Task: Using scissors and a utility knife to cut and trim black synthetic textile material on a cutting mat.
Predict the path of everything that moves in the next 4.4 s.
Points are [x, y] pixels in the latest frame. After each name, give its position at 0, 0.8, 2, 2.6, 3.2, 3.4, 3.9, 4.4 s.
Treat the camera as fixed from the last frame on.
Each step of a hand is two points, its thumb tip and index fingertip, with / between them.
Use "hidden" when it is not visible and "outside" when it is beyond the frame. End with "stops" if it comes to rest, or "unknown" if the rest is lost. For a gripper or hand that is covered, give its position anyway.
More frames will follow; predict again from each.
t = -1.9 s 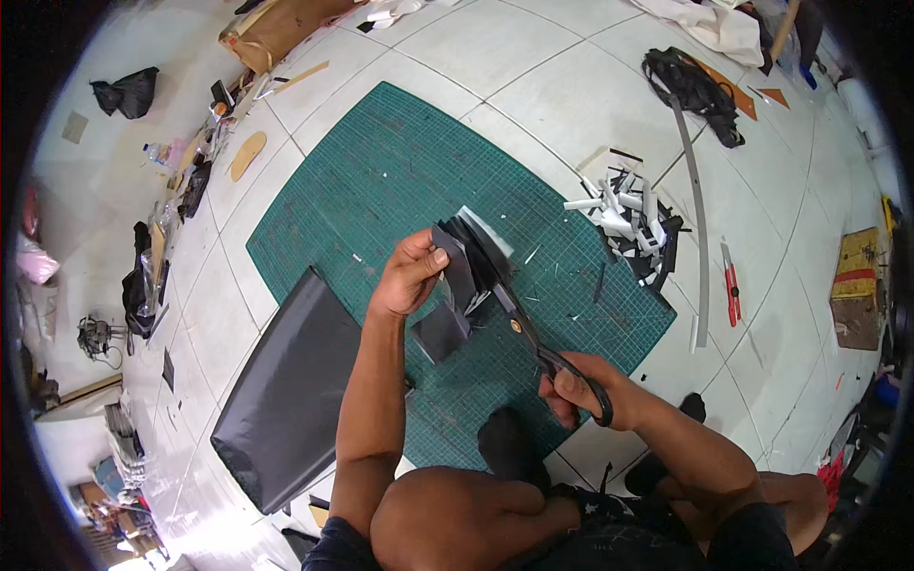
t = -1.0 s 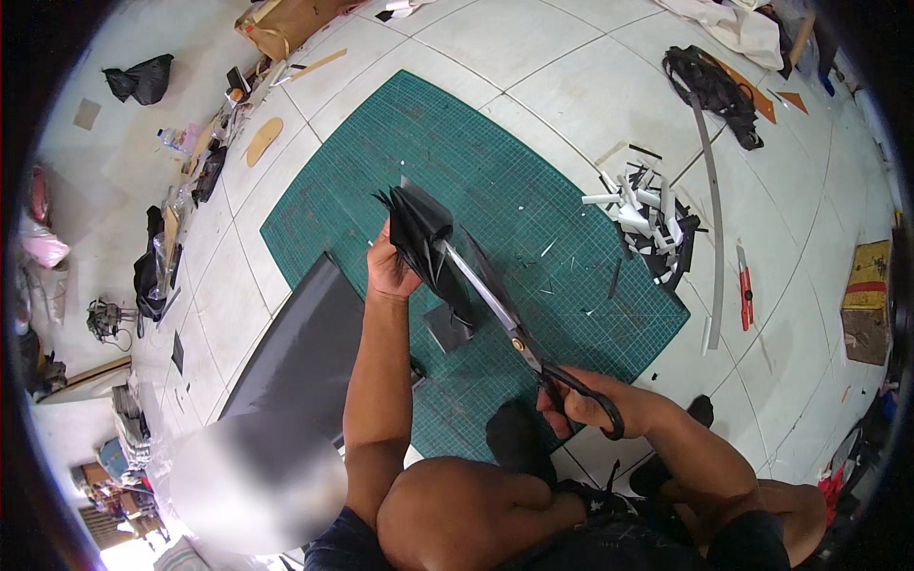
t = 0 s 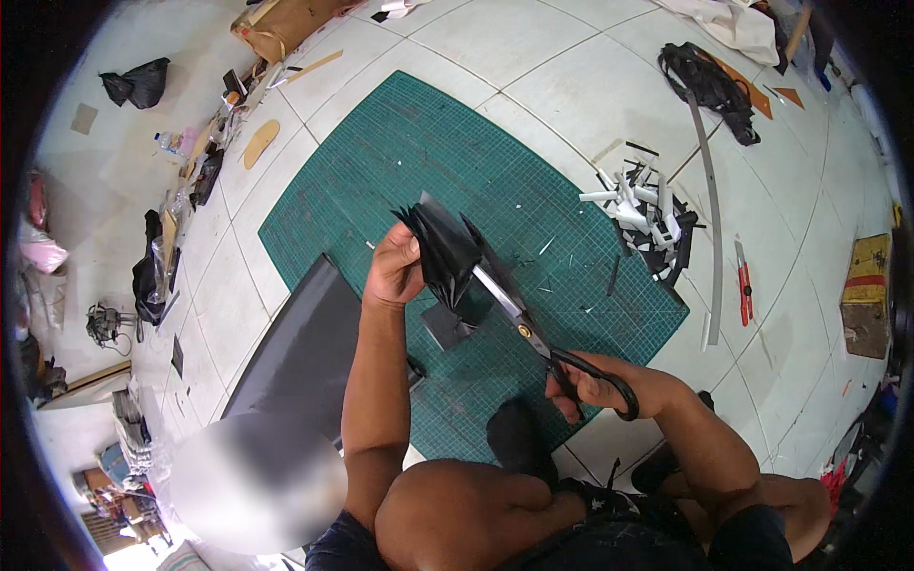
large black scissors: [528, 328] [523, 327] [684, 263] stops
stack of black fabric strips: [447, 267] [460, 265] [378, 203] [405, 206] [469, 257] [488, 266] [497, 274] [498, 274]
wide metal bulldog clip: hidden hidden hidden [431, 236] [477, 287] [507, 290] [513, 294] [512, 296]
left hand: [411, 243]/[434, 217] [433, 243]/[443, 234] [318, 178]/[332, 149] [316, 169]/[334, 146] [368, 268]/[370, 260] [397, 310]/[390, 306] [413, 325]/[394, 321] [471, 328]/[464, 311]
right hand: [577, 389]/[552, 394] [550, 385]/[555, 397] [670, 300]/[685, 292] [528, 316]/[550, 244] [551, 268]/[557, 261] [562, 245]/[567, 240] [571, 240]/[578, 227] [611, 283]/[610, 273]

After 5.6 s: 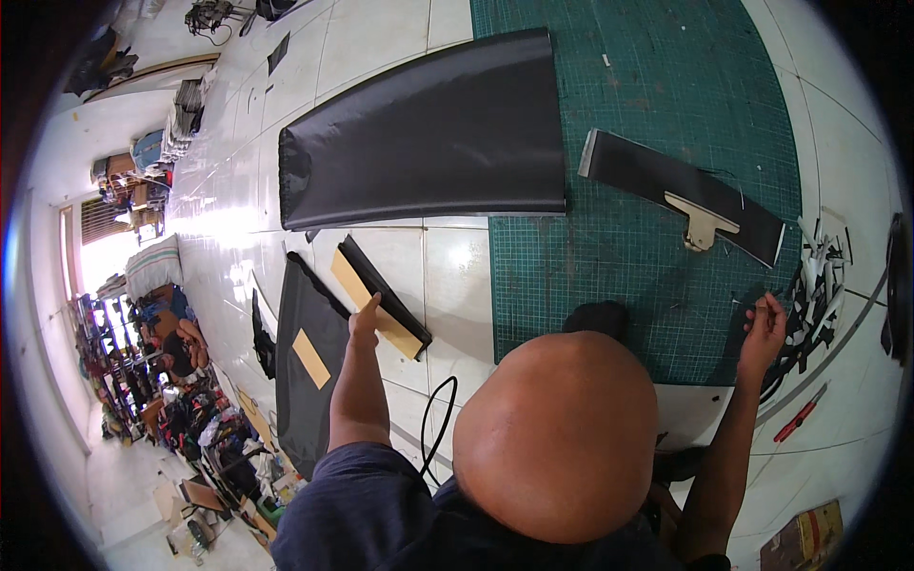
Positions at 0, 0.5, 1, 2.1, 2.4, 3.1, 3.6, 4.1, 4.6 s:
wide metal bulldog clip: [701, 221] [701, 221] [701, 221] [706, 231] [705, 230] [759, 317] stops
long tan cardboard template: [374, 304] [312, 240] [784, 230] [732, 208] [731, 208] [730, 209] [729, 211] [723, 207] [719, 205]
left hand: [378, 292]/[369, 309] [330, 255]/[308, 253] [678, 216]/[712, 166] [648, 207]/[688, 177] unknown
right hand: [762, 300]/[764, 293] [761, 297]/[763, 289] [708, 279]/[707, 273] [677, 222]/[677, 232] [680, 222]/[680, 233] [759, 327]/[769, 332] [752, 243]/[766, 243] [755, 245]/[763, 244] [770, 251]/[769, 248]

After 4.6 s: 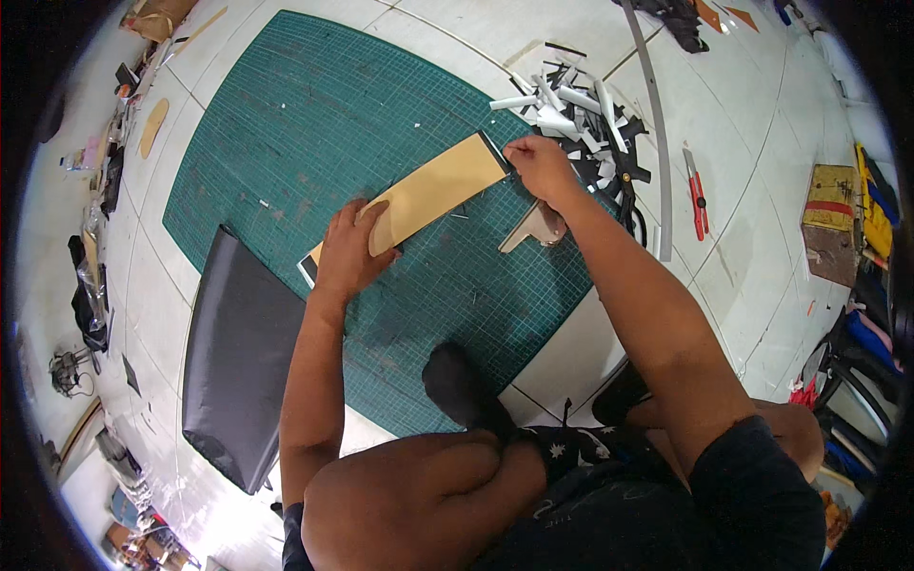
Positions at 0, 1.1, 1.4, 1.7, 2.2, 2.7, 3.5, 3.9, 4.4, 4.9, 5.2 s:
wide metal bulldog clip: [536, 226] [536, 226] [536, 226] [536, 226] [536, 226] [538, 218] [440, 269] [434, 221] [423, 221] [450, 231] [450, 231]
long tan cardboard template: [413, 201] [403, 203] [388, 212] [387, 216] [399, 204] [410, 205] stops
left hand: [394, 253]/[385, 201] [401, 248]/[387, 199] [403, 245]/[389, 200] [409, 247]/[396, 203] [402, 249]/[392, 211] [388, 256]/[393, 208] [388, 244]/[389, 212] [384, 255]/[390, 207] [382, 262]/[389, 208] [379, 258]/[376, 197] [367, 259]/[363, 194]
right hand: [512, 150]/[512, 148] [500, 163]/[507, 158] [502, 161]/[509, 153] [506, 160]/[513, 154] [515, 166]/[533, 155] [553, 230]/[571, 240] [463, 273]/[469, 277] [454, 228]/[456, 234] [436, 232]/[444, 241] [652, 186]/[672, 193] [653, 190]/[667, 200]

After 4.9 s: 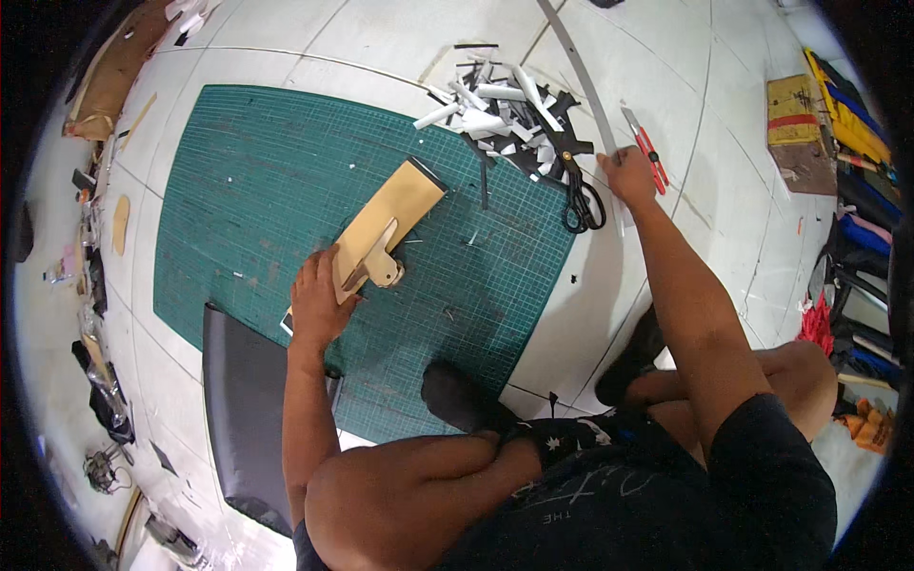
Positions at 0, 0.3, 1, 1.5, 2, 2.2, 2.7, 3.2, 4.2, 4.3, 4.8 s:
long steel ruler: [591, 97] [590, 95] [605, 93] [418, 185] [416, 190] [417, 188] [423, 192] [426, 192] [426, 191] [425, 191] [422, 198]
left hand: [354, 299]/[335, 244] [344, 303]/[322, 245] [422, 223]/[413, 192] [413, 216]/[394, 189] [419, 220]/[389, 177] [421, 224]/[385, 177] stops
right hand: [600, 154]/[622, 156] [602, 158]/[620, 163] [607, 155]/[622, 154] [479, 276]/[492, 246] [477, 290]/[485, 253] [476, 290]/[484, 253] [477, 293]/[484, 256] [478, 291]/[485, 255] [475, 287]/[484, 252] [475, 287]/[485, 252] [502, 244]/[517, 214]

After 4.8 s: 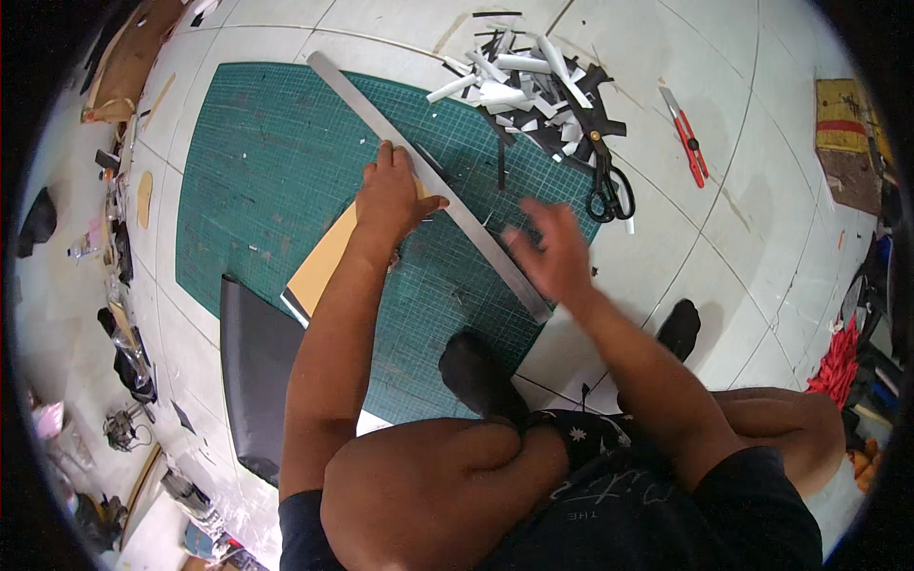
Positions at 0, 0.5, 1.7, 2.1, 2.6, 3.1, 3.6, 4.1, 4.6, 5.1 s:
red utility knife: [687, 140] [690, 130] [427, 160] [482, 217] [437, 159] [444, 176] [483, 199] [434, 167] [494, 221] [437, 172]
left hand: [439, 204]/[400, 150] [445, 205]/[397, 135] [444, 205]/[393, 130] [447, 204]/[391, 126] unknown
right hand: [518, 227]/[537, 195] [682, 146]/[697, 143] [447, 199]/[460, 179] [502, 257]/[511, 234] [457, 199]/[472, 180] [469, 218]/[478, 197] [501, 237]/[511, 215] [452, 199]/[463, 182] [514, 255]/[523, 234] [459, 202]/[467, 186]

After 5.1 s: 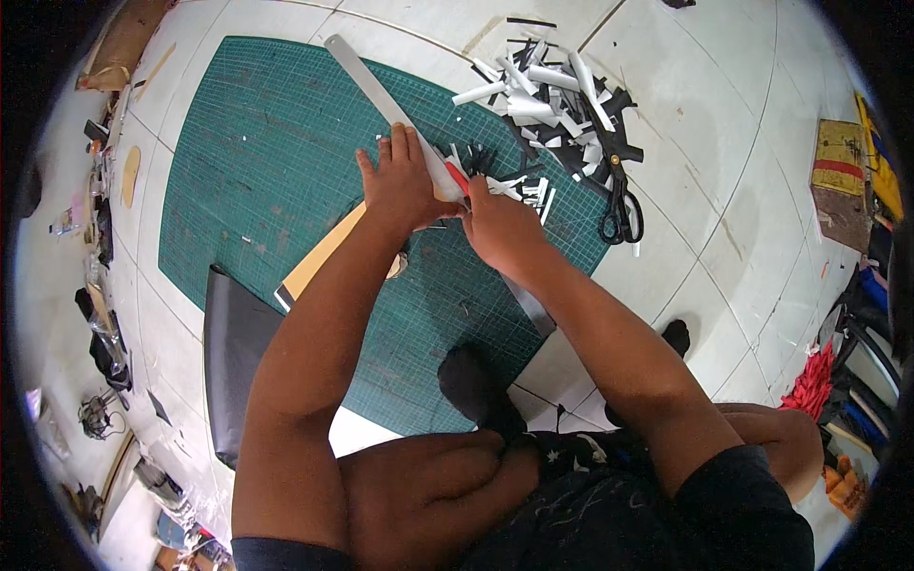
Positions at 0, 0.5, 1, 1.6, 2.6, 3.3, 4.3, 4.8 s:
stack of black fabric strips: [348, 236] [348, 236] [348, 236] [348, 236] [348, 236] [369, 227] [386, 236] [380, 236]
wide metal bulldog clip: [397, 263] [397, 263] [397, 263] [397, 263] [397, 263] [384, 242] [386, 253] [384, 252]
long tan cardboard template: [348, 227] [348, 227] [348, 227] [348, 227] [348, 227] [367, 222] [386, 227] [379, 229]
long steel ruler: [441, 174] [442, 175] [438, 176] [440, 174] [443, 181] [446, 175] [554, 135] [541, 130]
red utility knife: [460, 180] [511, 245] [458, 180] [518, 233] [582, 115] [502, 239] [606, 250] [601, 245]
right hand: [473, 211]/[482, 195] [522, 277]/[531, 257] [472, 211]/[482, 199] [525, 274]/[537, 253] [550, 137]/[562, 130] [493, 272]/[521, 248] [573, 262]/[592, 253] [572, 262]/[588, 248]

